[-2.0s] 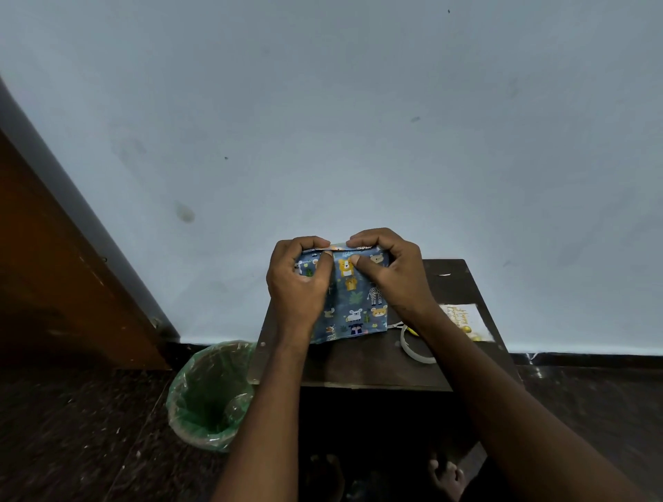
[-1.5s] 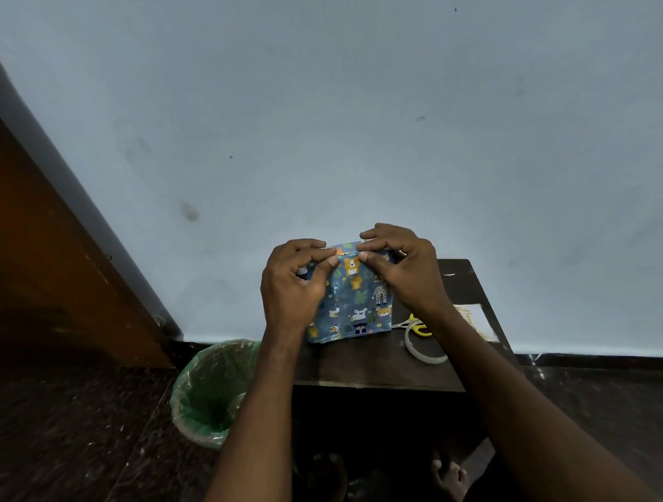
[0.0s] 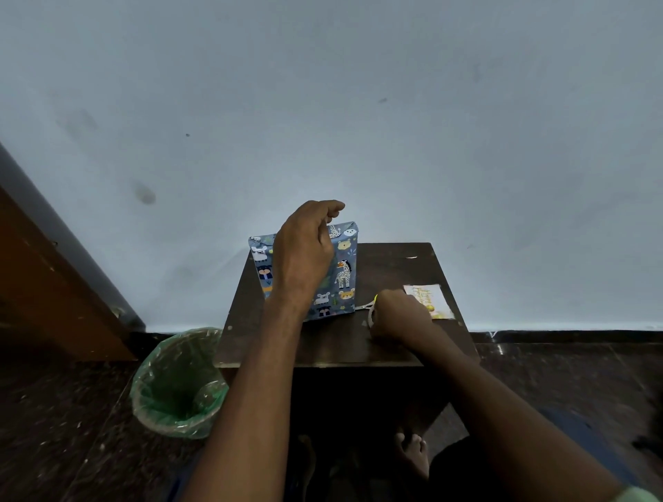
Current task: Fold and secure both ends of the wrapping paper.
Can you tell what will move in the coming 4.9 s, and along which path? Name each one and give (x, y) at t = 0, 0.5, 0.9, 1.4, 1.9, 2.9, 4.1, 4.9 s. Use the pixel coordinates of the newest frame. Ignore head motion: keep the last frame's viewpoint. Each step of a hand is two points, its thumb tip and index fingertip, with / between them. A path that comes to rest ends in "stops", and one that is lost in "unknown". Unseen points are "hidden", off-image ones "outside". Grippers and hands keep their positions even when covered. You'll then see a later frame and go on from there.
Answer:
roll of clear tape: (377, 316) (378, 314) (376, 303) (393, 224) (383, 200) (367, 241) (362, 264) (360, 270)
left hand: (314, 222)/(334, 203) (315, 226)/(339, 214) (316, 226)/(340, 216) (335, 213)/(341, 209) (353, 214)/(354, 215) (359, 213)/(357, 206) (360, 226)/(354, 214) (363, 235)/(361, 224)
right hand: (364, 329)/(380, 316) (365, 331)/(377, 322) (376, 305)/(383, 304) (394, 239)/(394, 240) (371, 230)/(374, 226) (371, 220)/(369, 229) (370, 222)/(368, 250) (389, 300)/(377, 293)

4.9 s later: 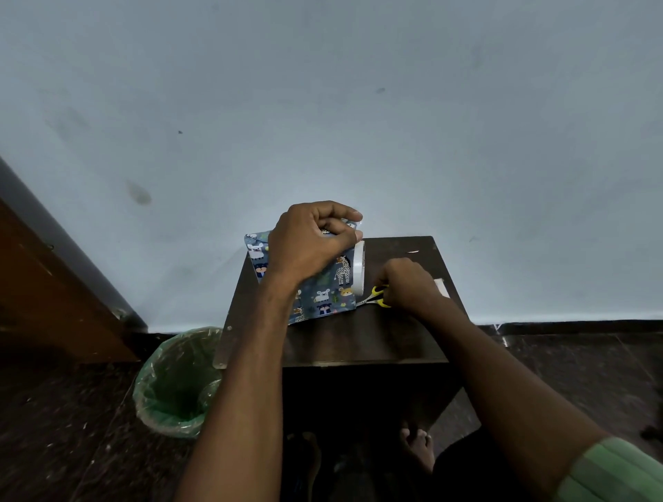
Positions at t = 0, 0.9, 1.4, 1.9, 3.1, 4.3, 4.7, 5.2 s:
yellow-handled scissors: (374, 297) (392, 239) (394, 241) (385, 237) (381, 234) (393, 244) (372, 297) (370, 300)
left hand: (361, 231)/(359, 220) (356, 232)/(357, 215) (353, 226)/(353, 208) (352, 228)/(355, 209) (352, 227)/(354, 206) (352, 222)/(344, 191) (355, 232)/(351, 196) (363, 236)/(352, 194)
right hand: (390, 297)/(378, 289) (402, 253)/(404, 251) (408, 257)/(402, 250) (394, 250)/(393, 243) (390, 246)/(391, 240) (397, 255)/(405, 257) (381, 296)/(387, 290) (361, 246)/(363, 244)

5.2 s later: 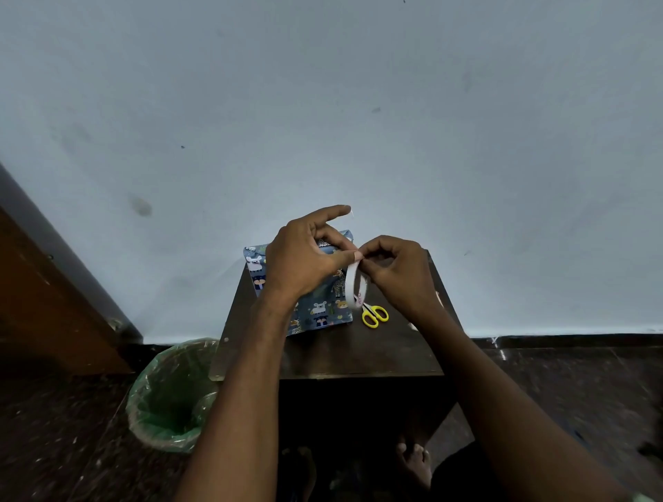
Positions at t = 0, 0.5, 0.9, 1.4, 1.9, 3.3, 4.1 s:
roll of clear tape: (356, 285) (346, 285) (318, 291) (304, 301) (299, 306) (300, 307) (305, 308)
left hand: (360, 250)/(349, 208) (351, 253)/(345, 211) (318, 261)/(308, 218) (308, 262)/(302, 237) (302, 256)/(307, 249) (309, 250)/(310, 255) (304, 250)/(298, 268)
right hand: (358, 259)/(359, 257) (379, 254)/(360, 240) (355, 248)/(335, 233) (341, 251)/(325, 240) (325, 251)/(317, 238) (326, 246)/(318, 243) (323, 243)/(315, 241)

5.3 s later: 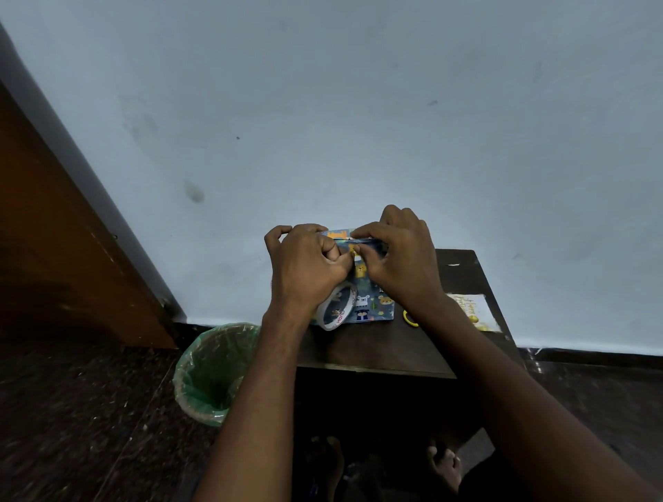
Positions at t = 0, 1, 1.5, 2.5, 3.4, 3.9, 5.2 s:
roll of clear tape: (336, 306) (383, 269) (394, 254) (396, 255) (390, 266) (392, 264) (389, 290)
left hand: (343, 255)/(323, 272) (369, 209)/(387, 187) (368, 215)/(381, 189) (381, 210)/(387, 213) (390, 225)/(388, 209) (387, 212)/(386, 213) (410, 260)/(410, 243)
right hand: (360, 249)/(358, 237) (384, 249)/(379, 243) (395, 228)/(383, 230) (395, 228)/(380, 224) (393, 241)/(391, 240) (397, 241)/(396, 237) (433, 248)/(413, 238)

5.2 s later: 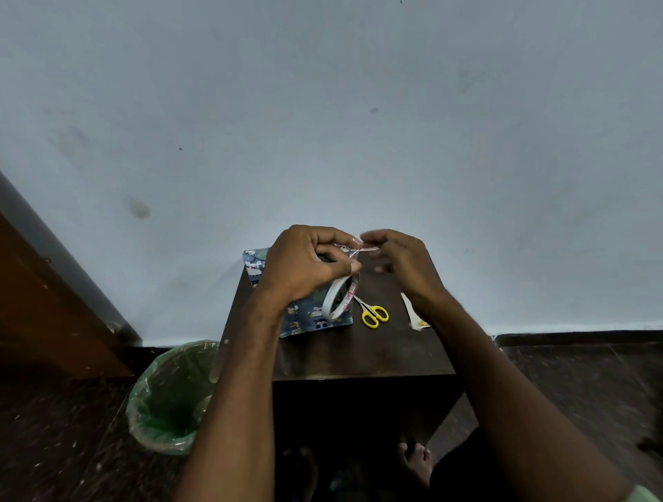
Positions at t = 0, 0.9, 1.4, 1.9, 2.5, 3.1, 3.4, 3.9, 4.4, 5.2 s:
roll of clear tape: (341, 296) (347, 294) (348, 291) (349, 290) (349, 289) (346, 289) (348, 290) (345, 290) (353, 292) (355, 290)
yellow-handled scissors: (368, 309) (369, 307) (383, 273) (386, 272) (380, 265) (393, 271) (376, 310) stops
left hand: (359, 265)/(358, 248) (357, 261)/(359, 246) (356, 257)/(357, 244) (355, 258)/(358, 241) (352, 260)/(358, 243) (357, 259)/(353, 217) (357, 260)/(356, 222) (351, 257)/(353, 227) (355, 258)/(352, 254) (357, 250)/(352, 225)
right hand: (382, 251)/(363, 243) (375, 310)/(376, 302) (393, 289)/(381, 273) (395, 286)/(381, 263) (390, 278)/(377, 258) (401, 289)/(391, 269) (385, 310)/(387, 300) (360, 242)/(354, 227) (348, 249)/(356, 230) (353, 237)/(349, 242)

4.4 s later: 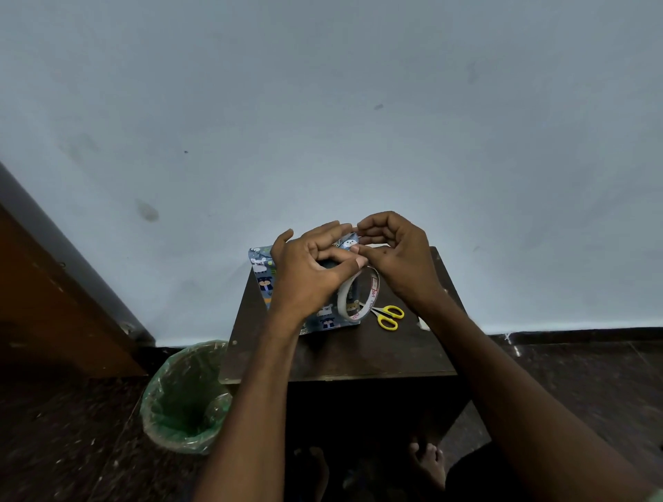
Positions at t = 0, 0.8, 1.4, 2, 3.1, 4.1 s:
roll of clear tape: (358, 293) (360, 291) (343, 294) (352, 291) (332, 273) (327, 258)
left hand: (360, 258)/(357, 254) (362, 250)/(356, 224) (340, 228)/(346, 247) (347, 234)/(348, 240) (309, 228)/(320, 209) (301, 222)/(312, 205)
right hand: (353, 249)/(361, 230) (358, 236)/(354, 242) (358, 240)/(357, 249) (358, 243)/(366, 246) (351, 244)/(337, 228) (329, 227)/(315, 232)

